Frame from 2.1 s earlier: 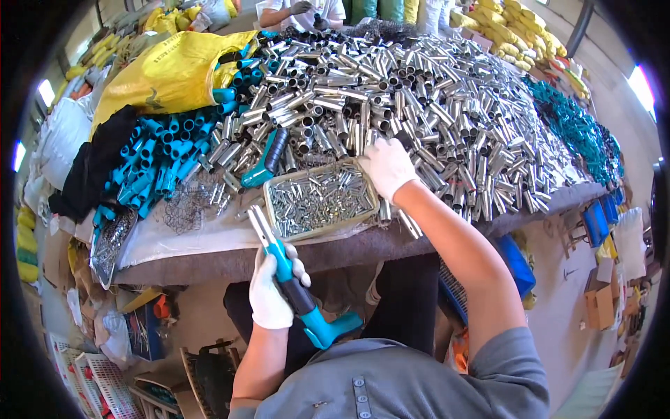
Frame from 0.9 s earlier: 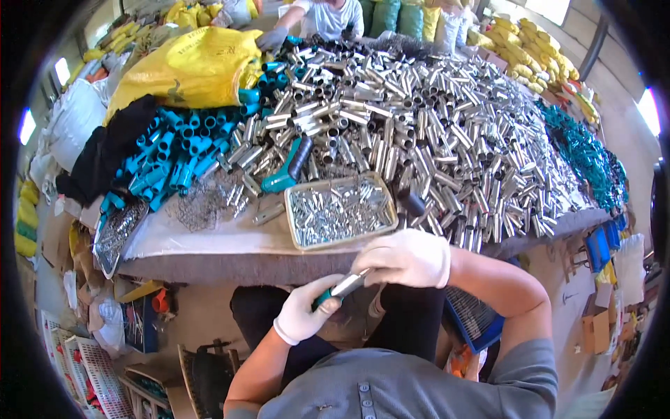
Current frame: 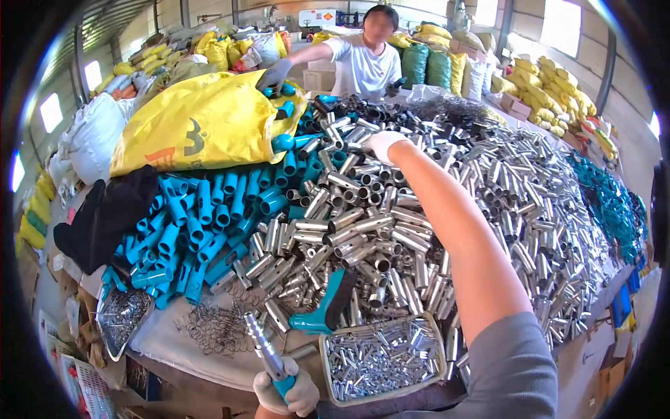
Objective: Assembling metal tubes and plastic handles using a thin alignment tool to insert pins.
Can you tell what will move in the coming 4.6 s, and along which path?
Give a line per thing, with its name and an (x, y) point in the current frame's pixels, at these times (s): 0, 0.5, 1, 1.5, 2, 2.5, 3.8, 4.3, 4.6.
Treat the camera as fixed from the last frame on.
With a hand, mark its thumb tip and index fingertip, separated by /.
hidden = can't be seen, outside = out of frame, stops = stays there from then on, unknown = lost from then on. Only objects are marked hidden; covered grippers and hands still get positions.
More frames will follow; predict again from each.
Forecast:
teal handle assembly with black grip and metal tube: (283, 383) (281, 384) outside outside outside outside outside outside outside
black ribbed plastic sleeve: hidden hidden (444, 303) outside outside outside outside outside hidden
left hand: (261, 376)/(292, 373) (251, 370)/(283, 369) (310, 411)/(342, 397) outside outside outside outside (297, 405)/(299, 413) (337, 392)/(340, 398)
right hand: (378, 155)/(369, 153) (391, 166)/(381, 158) (459, 314)/(449, 279) outside outside outside outside outside outside

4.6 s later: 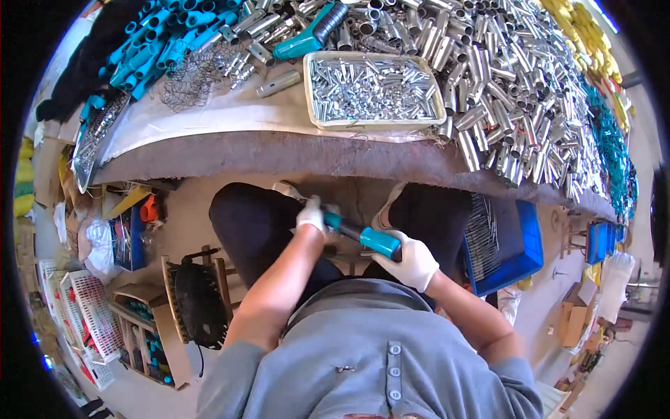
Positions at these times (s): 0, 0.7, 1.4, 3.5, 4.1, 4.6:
left hand: (314, 200)/(317, 208) (350, 214)/(350, 215) (363, 205)/(356, 197) (355, 171)/(382, 155) (325, 108)/(325, 97) (368, 5)/outside
right hand: (373, 260)/(381, 235) (361, 241)/(366, 227) (358, 233)/(364, 227) (438, 330)/(434, 318) (546, 65)/(544, 62) (544, 49)/(540, 39)

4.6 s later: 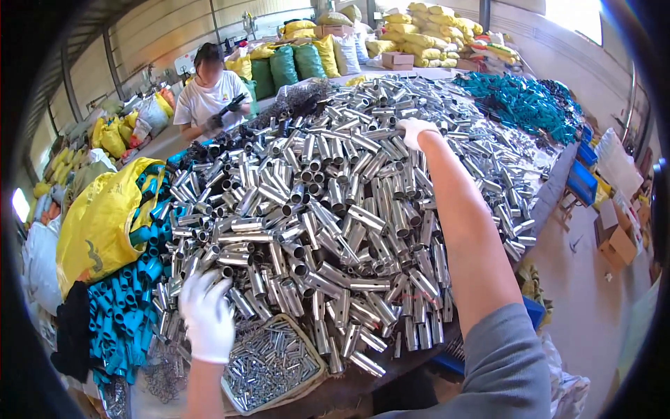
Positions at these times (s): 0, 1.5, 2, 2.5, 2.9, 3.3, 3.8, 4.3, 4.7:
slotted steel tube: hidden (261, 395) outside outside outside outside outside outside outside
short wide steel tube: hidden (345, 377) (322, 409) outside outside outside outside hidden hidden
thin metal alignment tool: hidden (316, 381) (296, 416) outside outside outside hidden hidden hidden
left hand: (219, 300)/(224, 284) (250, 397)/(249, 386) outside/(239, 413) outside outside outside outside outside outside/(282, 412)
right hand: (408, 132)/(398, 124) (329, 385)/(332, 377) (309, 418)/(315, 414) outside outside outside outside/(316, 418) (278, 411)/(274, 401) (286, 400)/(280, 390)

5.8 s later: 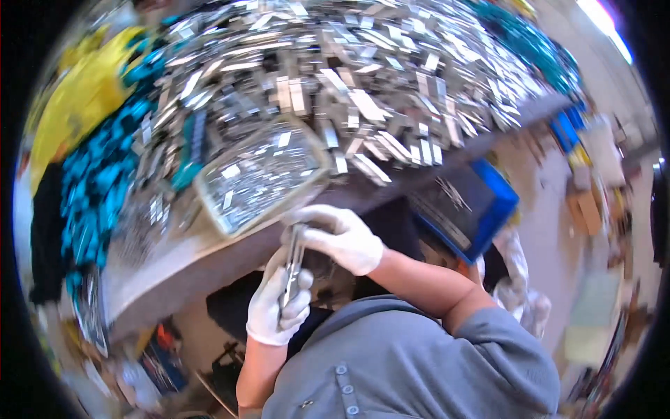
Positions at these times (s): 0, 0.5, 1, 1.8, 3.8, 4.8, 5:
slotted steel tube: (292, 262) (330, 271) (330, 265) (325, 271) (327, 290) (253, 290) (244, 286)
thin metal rod with collar: hidden hidden hidden (398, 215) (339, 262) hidden hidden
left hand: (280, 270)/(295, 244) (326, 269)/(330, 255) (327, 263)/(329, 251) (316, 272)/(330, 255) (315, 294)/(334, 275) (249, 296)/(254, 266) (238, 292)/(244, 261)
right hand: (300, 236)/(288, 224) (426, 213)/(428, 209) (419, 202)/(417, 203) (425, 220)/(417, 214) (344, 261)/(338, 258) (228, 141)/(218, 132) (241, 132)/(217, 121)

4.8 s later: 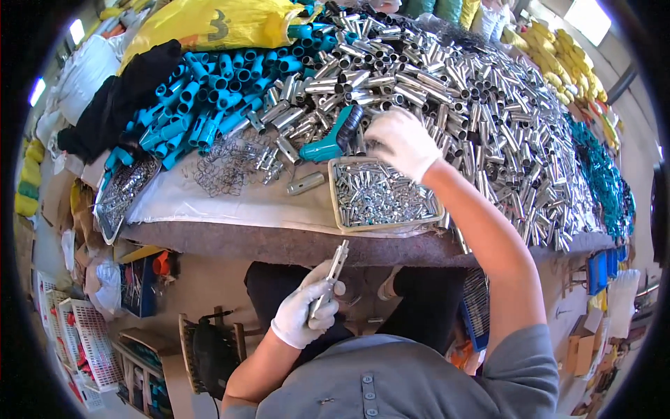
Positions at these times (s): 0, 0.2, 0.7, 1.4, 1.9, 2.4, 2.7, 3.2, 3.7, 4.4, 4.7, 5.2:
slotted steel tube: (329, 281) (322, 274) (342, 288) (329, 291) (321, 280) (310, 266) (292, 265) (338, 295) (365, 324) (346, 330) (347, 332) (341, 328)
small wire spring: hidden hidden (394, 227) (352, 236) (334, 266) hidden hidden hidden hidden hidden hidden hidden
teal plastic sleeve with slot: hidden hidden hidden hidden hidden hidden (300, 54) (407, 248) (409, 303) (388, 308) (393, 311) (382, 306)
left hand: (326, 284)/(337, 261) (317, 276)/(331, 253) (336, 292)/(354, 273) (319, 296)/(335, 283) (307, 283)/(317, 275) (302, 275)/(310, 266) (287, 271)/(292, 264) (329, 293)/(341, 290) (365, 325)/(371, 308) (354, 318)/(370, 311) (351, 325)/(369, 318) (345, 321)/(362, 312)
right hand: (373, 149)/(369, 136) (398, 152)/(385, 130) (405, 228)/(383, 211) (384, 244)/(358, 231) (351, 269)/(325, 254) (296, 69)/(294, 70) (313, 47)/(316, 41) (412, 270)/(390, 241) (411, 321)/(392, 297) (409, 280)/(398, 288) (412, 287)/(401, 286) (399, 279)/(392, 295)

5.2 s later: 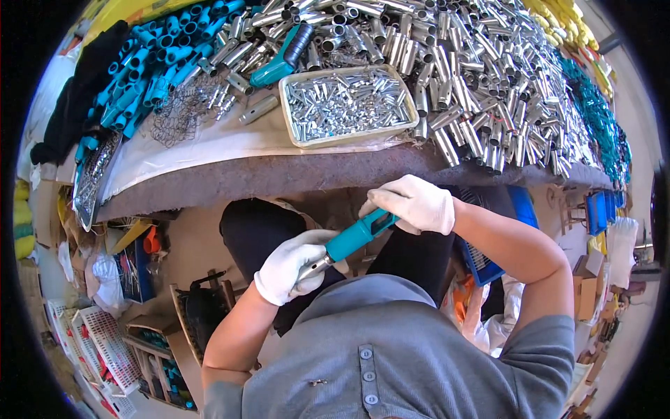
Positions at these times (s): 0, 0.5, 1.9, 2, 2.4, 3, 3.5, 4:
slotted steel tube: (317, 265) (313, 274) hidden hidden hidden hidden (251, 226) (266, 197)
teal plastic sleeve with slot: (359, 234) (354, 252) (325, 195) (325, 195) (331, 195) (308, 192) (229, 165) (243, 137)
small metal pin: hidden hidden (379, 119) (329, 187) (333, 196) hidden hidden hidden
teal angled handle with black grip: (283, 61) (283, 61) (283, 61) (283, 61) (283, 61) (283, 61) (283, 61) (260, 53)
left hand: (319, 255)/(339, 244) (320, 256)/(349, 253) (305, 198)/(327, 196) (306, 199)/(333, 194) (320, 208)/(329, 193) (309, 219)/(297, 195) (218, 169)/(240, 166) (229, 139)/(253, 145)
right hand: (373, 199)/(370, 219) (370, 223)/(364, 233) (383, 126)/(376, 121) (354, 183)/(344, 177) (343, 217)/(337, 203) (311, 206)/(302, 189) (322, 126)/(316, 128) (283, 76)/(281, 49)

